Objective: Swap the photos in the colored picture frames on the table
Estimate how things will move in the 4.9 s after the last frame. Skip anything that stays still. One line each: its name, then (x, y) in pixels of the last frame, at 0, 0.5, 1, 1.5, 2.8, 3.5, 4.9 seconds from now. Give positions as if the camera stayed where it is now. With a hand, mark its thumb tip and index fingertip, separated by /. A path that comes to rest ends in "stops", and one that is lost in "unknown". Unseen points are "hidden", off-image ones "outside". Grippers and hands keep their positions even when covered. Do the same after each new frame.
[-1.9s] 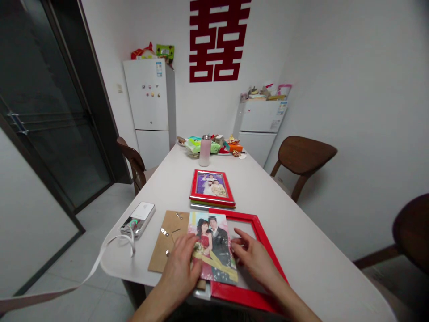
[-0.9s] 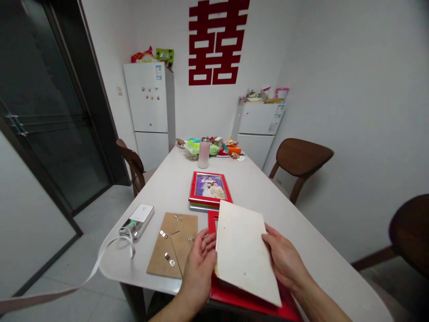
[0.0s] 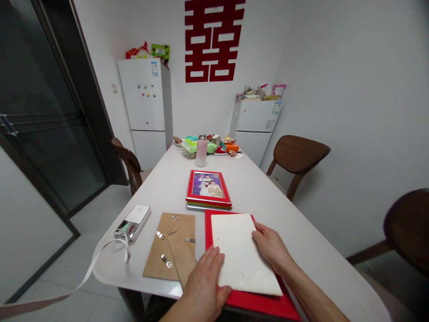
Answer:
brown frame backing board: (172, 244) (172, 244) (172, 244) (162, 247) (227, 248) (235, 250) (235, 251)
left hand: (225, 292)/(223, 256) (226, 285)/(226, 261) (215, 298)/(213, 258) (157, 262)/(156, 239) (223, 291)/(216, 249) (229, 284)/(227, 258) (244, 313)/(234, 270)
right hand: (253, 234)/(243, 221) (252, 233)/(249, 231) (246, 237)/(245, 227) (172, 277)/(175, 250) (255, 274)/(247, 255) (262, 283)/(252, 263) (259, 247)/(255, 250)

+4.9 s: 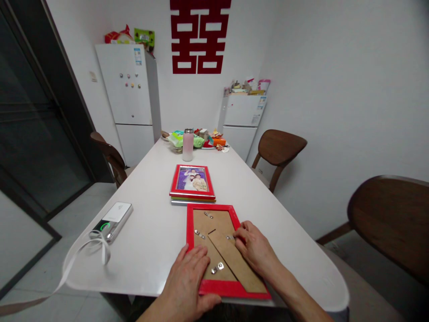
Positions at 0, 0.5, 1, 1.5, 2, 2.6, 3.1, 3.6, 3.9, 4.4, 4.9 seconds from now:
photo of couple in red dress and dark suit: hidden hidden hidden hidden hidden hidden hidden hidden hidden (267, 224) (263, 210)
brown frame backing board: (217, 243) (217, 243) (217, 243) (217, 243) (217, 243) (217, 243) (217, 243) (217, 244) (235, 233) hidden hidden
red picture frame: (219, 246) (218, 247) (217, 247) (215, 248) (214, 246) (213, 247) (214, 246) (219, 249) (251, 244) (266, 226) (263, 212)
left hand: (220, 303)/(213, 262) (218, 304)/(211, 262) (222, 305)/(210, 265) (217, 310)/(209, 273) (220, 310)/(209, 273) (218, 312)/(208, 273) (217, 311)/(208, 273) (218, 299)/(218, 278) (234, 288)/(228, 279) (247, 232)/(230, 207) (248, 232)/(247, 215)
right hand: (238, 237)/(235, 241) (231, 263)/(221, 259) (225, 284)/(213, 280) (208, 243)/(201, 241) (199, 235)/(197, 240) (208, 216)/(206, 217) (209, 210)/(209, 213) (246, 216)/(240, 213) (252, 246)/(234, 237) (275, 226)/(276, 217) (273, 205)/(273, 202)

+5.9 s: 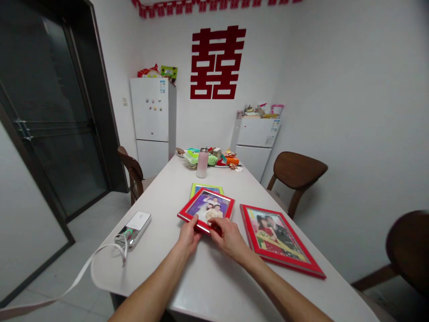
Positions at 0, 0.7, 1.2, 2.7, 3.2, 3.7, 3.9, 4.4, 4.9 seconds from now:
red picture frame: (208, 210) (225, 269) (219, 268) stops
brown frame backing board: hidden (225, 267) (219, 266) stops
left hand: (197, 213)/(199, 212) (230, 316)/(248, 287) outside/(246, 297) (194, 261)/(197, 239) (192, 262)/(196, 240) (192, 261)/(195, 240) (192, 261)/(195, 240) (193, 262)/(195, 240) (199, 263)/(198, 240)
right hand: (213, 230)/(209, 222) (247, 239)/(236, 234) (241, 256)/(239, 238) (224, 282)/(215, 277) (214, 285)/(211, 285) (199, 247)/(197, 250) (204, 243)/(202, 245) (214, 233)/(210, 229) (224, 272)/(220, 254)

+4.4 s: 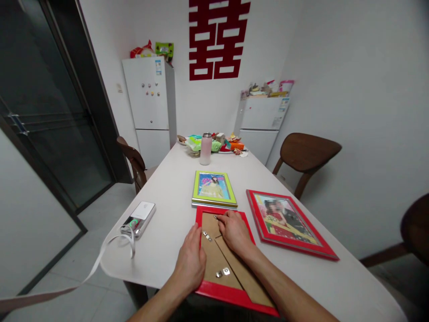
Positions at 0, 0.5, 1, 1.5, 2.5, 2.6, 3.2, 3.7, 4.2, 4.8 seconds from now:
red picture frame: (226, 252) (227, 253) (231, 262) (232, 253) (240, 250) (238, 250) (235, 254) stops
brown frame backing board: (225, 250) (225, 250) (213, 241) (167, 236) (154, 239) stops
purple wedding photo with cream backing sheet: hidden hidden hidden (231, 251) (237, 246) (236, 243) (195, 243) stops
left hand: (201, 249)/(202, 227) (206, 250)/(205, 227) (198, 229)/(200, 222) (159, 223)/(162, 221) (224, 265)/(215, 230) (255, 292)/(238, 238) (175, 249)/(175, 228) (176, 255)/(176, 234) (176, 255)/(176, 236) (194, 279)/(196, 247)
right hand: (221, 220)/(217, 216) (233, 258)/(228, 241) (222, 247)/(218, 232) (249, 245)/(250, 234) (260, 237)/(264, 217) (256, 234)/(263, 215) (259, 241)/(261, 228) (256, 242)/(258, 232) (241, 239)/(239, 229) (213, 240)/(207, 238)

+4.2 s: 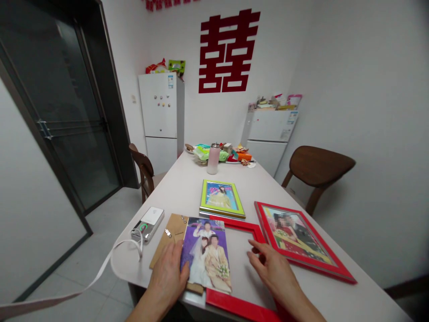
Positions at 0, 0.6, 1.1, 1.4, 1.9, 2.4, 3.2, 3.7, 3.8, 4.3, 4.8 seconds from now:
brown frame backing board: (172, 238) (172, 238) (172, 238) (172, 238) (172, 238) (172, 238) (177, 245) (186, 239) (194, 234) (243, 263) (240, 260)
purple wedding photo with cream backing sheet: (206, 254) (205, 252) (221, 225) (246, 255) (246, 260) (243, 260) (246, 263) (246, 263) (246, 263) hidden hidden
left hand: (184, 262)/(184, 242) (203, 288)/(205, 255) (210, 246)/(214, 233) (221, 258)/(212, 233) (227, 299)/(224, 260) (234, 296)/(230, 266) (174, 278)/(170, 246) (178, 268)/(179, 238) (186, 265)/(185, 233) (243, 312)/(233, 260) (237, 294)/(234, 267)
right hand: (251, 251)/(248, 241) (222, 249)/(216, 247) (235, 236)/(228, 235) (260, 238)/(252, 230) (257, 238)/(248, 232) (252, 243)/(256, 242) (189, 266)/(189, 237) (200, 259)/(196, 235) (210, 256)/(204, 232) (266, 287)/(255, 269) (257, 281)/(251, 268)

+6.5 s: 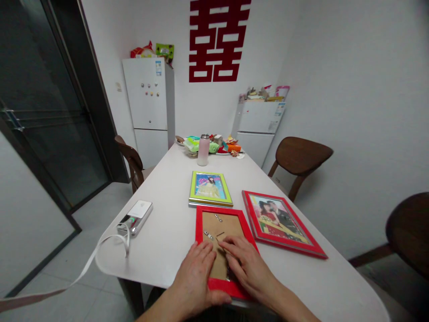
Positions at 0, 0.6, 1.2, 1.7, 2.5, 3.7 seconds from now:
red picture frame: (227, 250) (227, 250) (228, 250) (227, 249) (286, 230) (284, 217)
purple wedding photo with cream backing sheet: hidden hidden hidden hidden (287, 226) (284, 214)
left hand: (233, 308)/(217, 252) (233, 309)/(218, 251) (233, 307)/(217, 254) (235, 307)/(229, 276) (281, 243)/(254, 204) (216, 205)/(213, 198)
right hand: (229, 255)/(217, 246) (212, 242)/(206, 243) (220, 214)/(221, 218) (248, 223)/(243, 223) (294, 235)/(286, 224) (234, 209)/(235, 199)

